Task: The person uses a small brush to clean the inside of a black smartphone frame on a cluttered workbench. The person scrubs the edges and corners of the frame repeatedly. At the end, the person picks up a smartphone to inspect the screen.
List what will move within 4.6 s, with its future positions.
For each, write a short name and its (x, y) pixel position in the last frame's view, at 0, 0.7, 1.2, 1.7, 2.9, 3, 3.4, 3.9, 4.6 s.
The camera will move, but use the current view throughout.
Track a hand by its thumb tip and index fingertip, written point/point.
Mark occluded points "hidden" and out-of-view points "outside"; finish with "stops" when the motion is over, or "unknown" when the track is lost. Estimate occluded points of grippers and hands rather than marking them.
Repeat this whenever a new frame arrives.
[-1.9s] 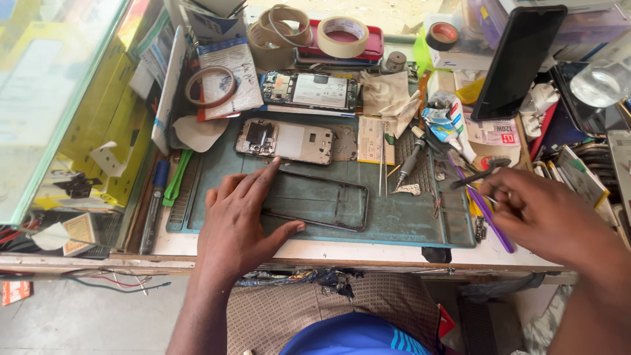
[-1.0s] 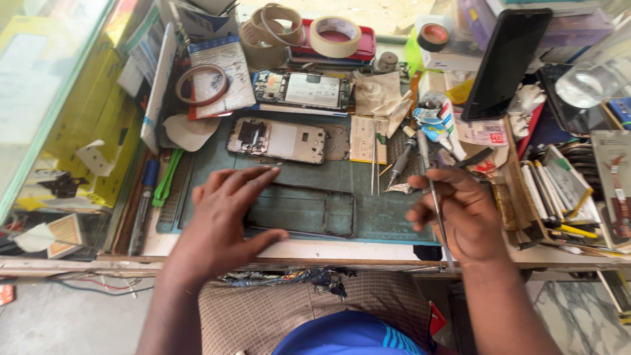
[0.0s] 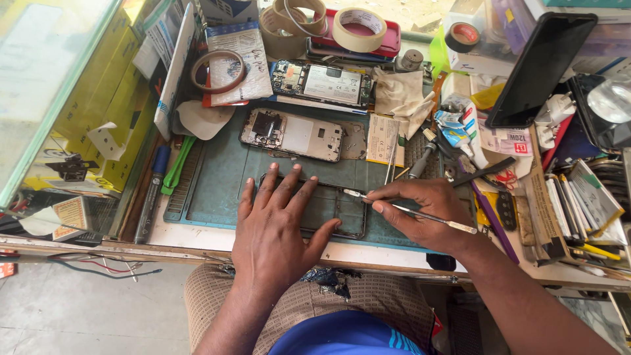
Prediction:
thin metal scraping tool: (410, 211) (399, 202) (394, 201) (399, 199) (373, 194) (383, 196) (363, 190) (362, 192) (348, 189)
left hand: (332, 223)/(309, 179) (333, 223)/(305, 175) (334, 220)/(305, 174) (333, 222)/(305, 174) (335, 225)/(293, 166) (333, 222)/(279, 164) (331, 226)/(264, 169) stops
right hand: (377, 208)/(371, 198) (366, 201)/(362, 192) (362, 200)/(359, 191) (362, 196)/(357, 188) (342, 197)/(337, 185) (351, 197)/(346, 183) (332, 193)/(327, 183) (332, 195)/(328, 185) (321, 192)/(320, 183)

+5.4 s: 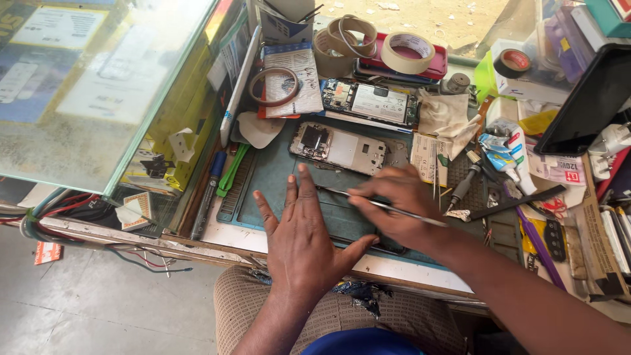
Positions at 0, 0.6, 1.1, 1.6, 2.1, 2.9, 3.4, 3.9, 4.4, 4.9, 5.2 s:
thin metal scraping tool: (384, 206) (374, 203) (378, 200) (368, 192) (393, 227) (429, 251) (485, 248) (438, 245) (357, 186) (364, 176) (356, 186)
left hand: (372, 239)/(294, 168) (371, 243)/(286, 171) (370, 244)/(282, 174) (371, 245)/(280, 172) (343, 243)/(313, 197) (239, 299)/(238, 291) (182, 300)/(177, 292) (261, 275)/(254, 272) (309, 259)/(287, 225) (306, 234)/(289, 224) (305, 234)/(289, 223)
right hand: (356, 206)/(355, 195) (343, 203)/(343, 193) (342, 200)/(340, 189) (337, 194)/(334, 187) (358, 233)/(357, 227) (393, 250)/(388, 238) (458, 235)/(449, 222) (403, 247)/(398, 228) (326, 195)/(325, 191) (324, 181)/(322, 180) (321, 193)/(321, 191)

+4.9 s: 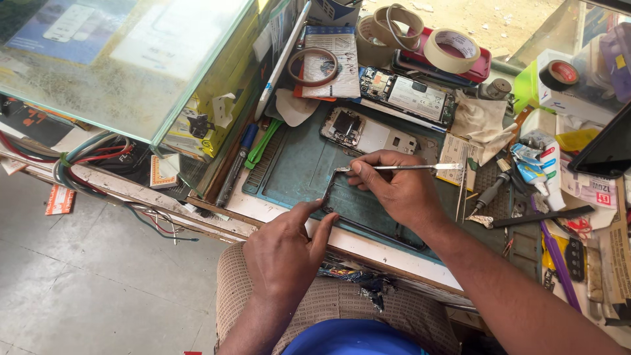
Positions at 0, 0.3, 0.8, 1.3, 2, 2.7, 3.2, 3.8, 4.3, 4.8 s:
thin metal scraping tool: (398, 168) (389, 177) (397, 175) (396, 178) (394, 179) (394, 178) (393, 184) (392, 176) (392, 192) (395, 187)
right hand: (357, 167)/(354, 166) (352, 178)/(351, 177) (356, 175)/(351, 172) (353, 178)/(348, 174) (353, 178)/(349, 175) (355, 175)/(350, 170) (352, 188)/(351, 186) (352, 182)/(349, 180) (346, 190)/(344, 186) (351, 189)/(349, 186)

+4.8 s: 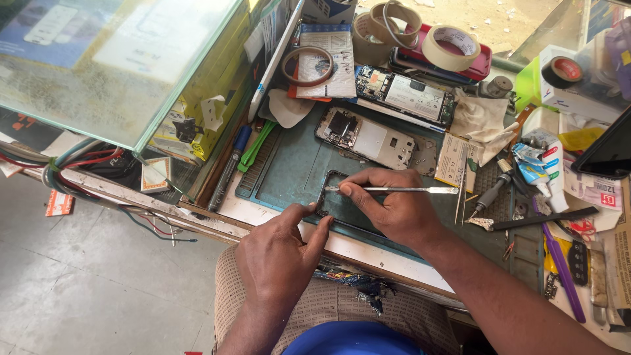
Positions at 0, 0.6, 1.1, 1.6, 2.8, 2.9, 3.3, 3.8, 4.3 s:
thin metal scraping tool: (390, 189) (388, 204) (387, 204) (387, 185) (396, 222) (402, 227) (398, 220) (397, 220) (398, 212)
left hand: (328, 220)/(311, 208) (330, 218)/(313, 202) (329, 217)/(313, 200) (310, 198)/(309, 194) (320, 203)/(326, 178) stops
right hand: (346, 191)/(344, 187) (339, 208)/(336, 202) (338, 208)/(337, 201) (344, 209)/(337, 203) (358, 232)/(346, 220) (365, 235)/(346, 226) (362, 230)/(351, 217) (359, 235)/(348, 224) (361, 225)/(348, 214)

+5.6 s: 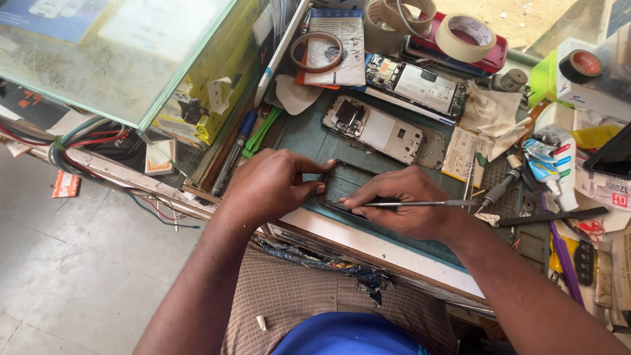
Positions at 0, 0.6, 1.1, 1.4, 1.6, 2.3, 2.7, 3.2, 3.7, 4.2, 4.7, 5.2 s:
thin metal scraping tool: (404, 204) (406, 208) (396, 208) (396, 207) (399, 209) (397, 209) (390, 214) (392, 218) (400, 212) (415, 209) (416, 213) (536, 233)
left hand: (321, 189)/(326, 168) (324, 189)/(328, 168) (320, 190)/(325, 167) (319, 189)/(326, 168) (319, 189)/(325, 168) (319, 191)/(325, 169) (321, 190)/(326, 167) (316, 189)/(324, 169) (322, 187)/(328, 164) (320, 191)/(325, 160) (342, 213)/(341, 199) (322, 202)/(290, 210)
right hand: (357, 216)/(347, 205) (360, 219)/(351, 207) (356, 217)/(348, 205) (352, 219)/(345, 206) (352, 219)/(343, 206) (349, 220)/(341, 207) (350, 218)/(341, 208) (347, 219)/(342, 210) (355, 208)/(347, 196) (366, 212)/(356, 201) (366, 219)/(361, 207) (465, 225)/(466, 213)

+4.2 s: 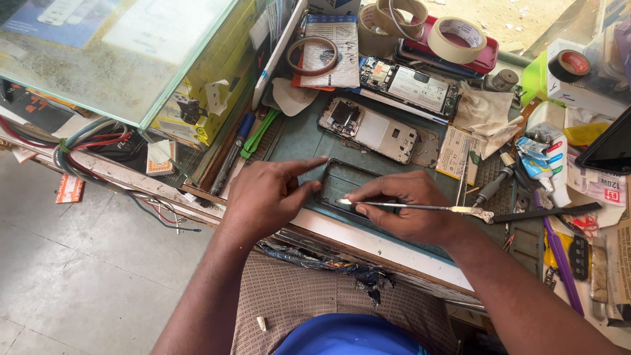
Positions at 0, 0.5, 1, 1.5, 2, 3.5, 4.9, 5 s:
black smartphone frame: (371, 199) (374, 200) (374, 200) (372, 201) (374, 201) (376, 202) (384, 201) (386, 202)
thin metal scraping tool: (410, 206) (411, 210) (528, 227) (491, 247) (464, 236) (426, 222) (496, 293) (491, 292)
left hand: (317, 190)/(322, 160) (338, 210)/(338, 197) (319, 201)/(288, 209) (341, 215)/(335, 158) (342, 217)/(331, 162) (342, 215)/(330, 162) (359, 224)/(352, 143) (379, 235)/(382, 159)
right hand: (363, 210)/(353, 199) (363, 216)/(358, 205) (460, 221)/(459, 209) (443, 249)/(443, 241) (418, 240)/(421, 235) (383, 229)/(382, 220) (452, 256)/(457, 245) (450, 256)/(456, 244)

